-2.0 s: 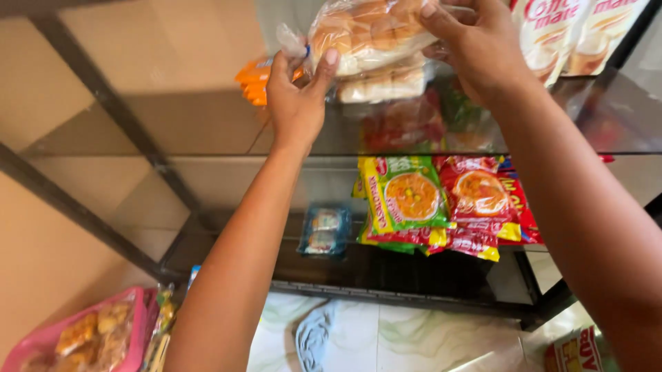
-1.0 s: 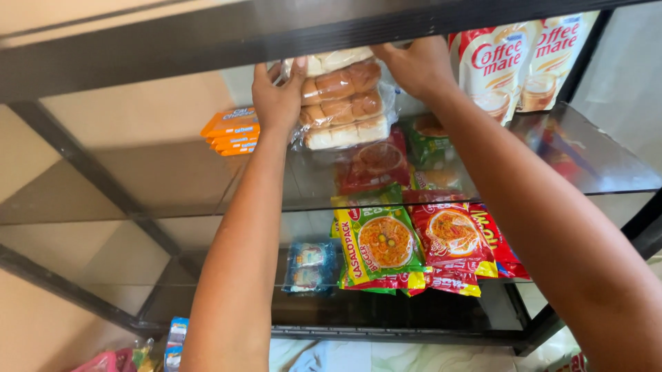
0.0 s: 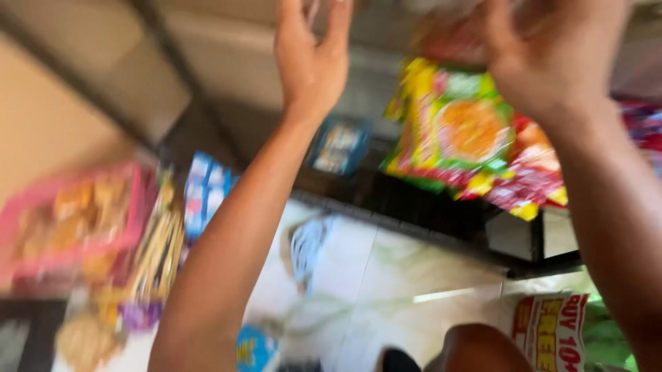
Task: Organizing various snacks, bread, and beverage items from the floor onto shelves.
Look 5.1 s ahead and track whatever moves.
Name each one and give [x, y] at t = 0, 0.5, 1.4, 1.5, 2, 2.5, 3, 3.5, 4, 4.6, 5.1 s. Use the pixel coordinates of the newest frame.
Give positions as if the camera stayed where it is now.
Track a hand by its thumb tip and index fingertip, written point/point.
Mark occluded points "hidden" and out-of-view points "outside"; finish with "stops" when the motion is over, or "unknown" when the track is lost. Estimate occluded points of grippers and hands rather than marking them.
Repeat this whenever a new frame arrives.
clear bag of bread rolls: [88, 341] [88, 341] [88, 341] [92, 338] [95, 368] [220, 316] [235, 299] [260, 278] [270, 342] [262, 320] [262, 301]
left hand: [338, 1]/outside [216, 267]/[215, 263] [142, 351]/[94, 334] [134, 351]/[109, 331] outside/[100, 365] [181, 307]/[194, 296] [197, 282]/[208, 280] [200, 273]/[211, 269] [271, 305]/[279, 299] [235, 272]/[242, 282] [239, 276]/[247, 275]
right hand: [506, 8]/outside [249, 214]/[249, 211] outside outside [219, 365]/[220, 360] [253, 288]/[247, 289] [273, 291]/[283, 293] [309, 240]/[298, 242] [273, 269]/[279, 271] [260, 291]/[265, 286] [278, 259]/[277, 273]

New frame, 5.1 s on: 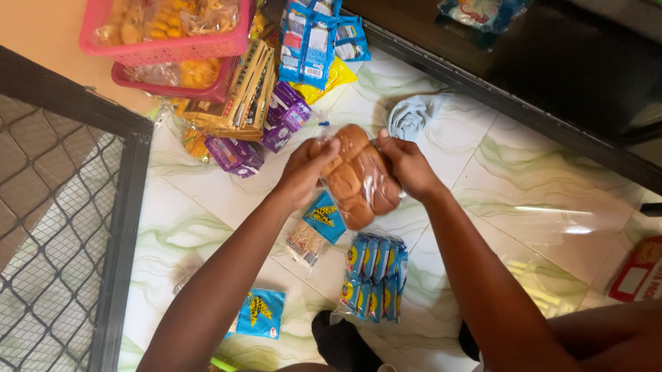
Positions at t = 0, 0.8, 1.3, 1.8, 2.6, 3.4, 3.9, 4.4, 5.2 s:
clear bag of bread rolls: [359, 177] [369, 106] hidden hidden hidden hidden hidden outside hidden
left hand: [333, 142]/[334, 144] [323, 116]/[321, 116] unknown
right hand: [382, 133]/[371, 150] [410, 127]/[419, 76] unknown

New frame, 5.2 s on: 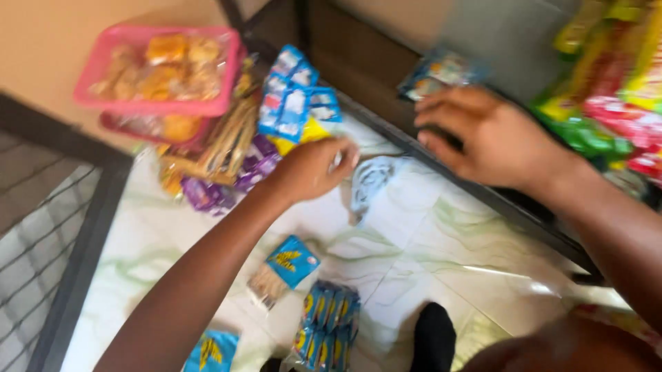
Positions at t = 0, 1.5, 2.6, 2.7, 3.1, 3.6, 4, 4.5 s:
blue Bear Brand milk pouch: [283, 110] [300, 123] [312, 190] [314, 185] [297, 189] [305, 194] [326, 194] [339, 201]
left hand: [356, 168]/[355, 162] [273, 194]/[269, 164] [269, 173]/[288, 176] [269, 174]/[289, 179] [245, 185]/[272, 186] [256, 184]/[283, 186] [273, 178]/[304, 180] [302, 198]/[315, 202]
right hand: [429, 144]/[428, 126] [299, 132]/[303, 126] [347, 172]/[340, 184] [344, 170]/[338, 178] [370, 142]/[366, 152] [336, 163]/[339, 166] [357, 167]/[355, 173] [372, 162]/[356, 175]

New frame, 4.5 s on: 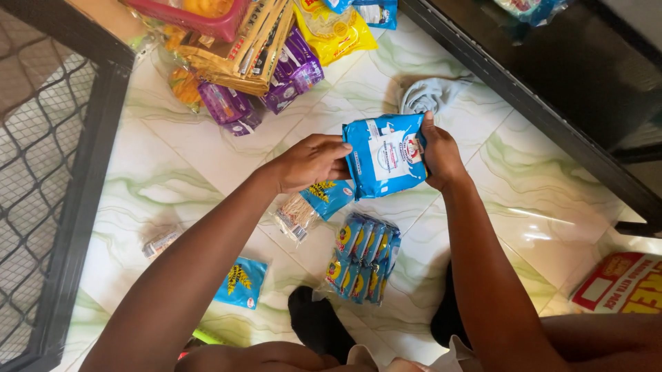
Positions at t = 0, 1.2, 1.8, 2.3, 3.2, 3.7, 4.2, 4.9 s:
blue Bear Brand milk pouch: [386, 155] [385, 139] [356, 106] [370, 126] [413, 151] [429, 155] [458, 80] outside
left hand: [349, 146]/[361, 152] [332, 127]/[350, 136] [312, 106]/[335, 112] [312, 112]/[334, 121] [361, 135]/[398, 125] [409, 160]/[402, 149] [435, 79]/[427, 80] outside
right hand: [430, 113]/[405, 127] [449, 97]/[432, 109] [391, 124]/[396, 138] [399, 123]/[401, 120] [441, 113]/[440, 110] [493, 94]/[489, 92] [462, 128]/[485, 70] outside

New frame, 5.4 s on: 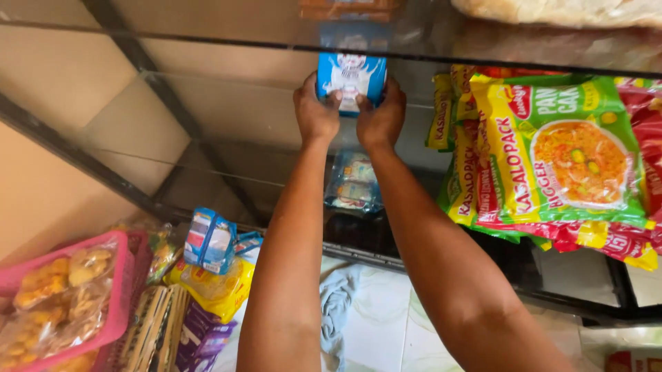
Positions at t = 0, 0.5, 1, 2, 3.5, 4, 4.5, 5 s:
blue Bear Brand milk pouch: [352, 68] [358, 67] [367, 71] hidden hidden hidden hidden hidden
blue Bear Brand milk pouch: [210, 241] [210, 241] [210, 241] [210, 241] outside outside outside [301, 369]
left hand: [340, 90]/[324, 68] [337, 88]/[323, 69] [339, 97]/[317, 73] outside outside outside/[254, 361] outside outside
right hand: [358, 96]/[374, 77] [370, 95]/[386, 73] [375, 93]/[403, 73] [278, 284]/[274, 278] [308, 338]/[308, 348] [325, 328]/[328, 332] [327, 334]/[327, 355] [324, 354]/outside

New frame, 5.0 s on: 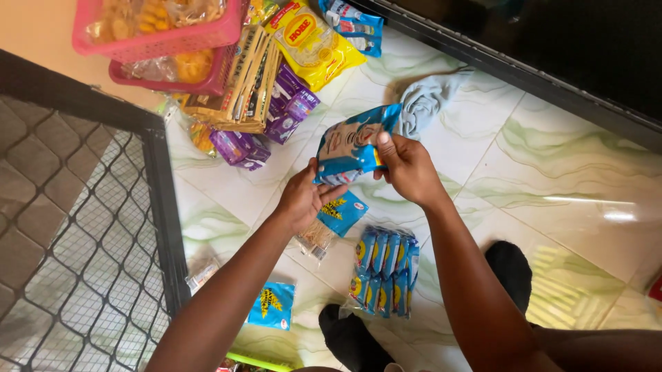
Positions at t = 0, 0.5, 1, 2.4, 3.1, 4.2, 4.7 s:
blue Bear Brand milk pouch: [355, 147] [323, 138] [366, 179] [365, 186] [361, 160] [321, 147] [317, 145]
left hand: [308, 158]/[332, 160] [282, 160]/[297, 154] [323, 180]/[332, 175] [361, 208]/[364, 195] [348, 172]/[347, 156] [257, 114]/[291, 114] [249, 118]/[281, 114]
right hand: [381, 134]/[371, 157] [417, 106]/[412, 119] [381, 124]/[381, 142] [396, 108]/[397, 113] [405, 109]/[402, 113] [360, 177]/[353, 175] [368, 165]/[356, 177]

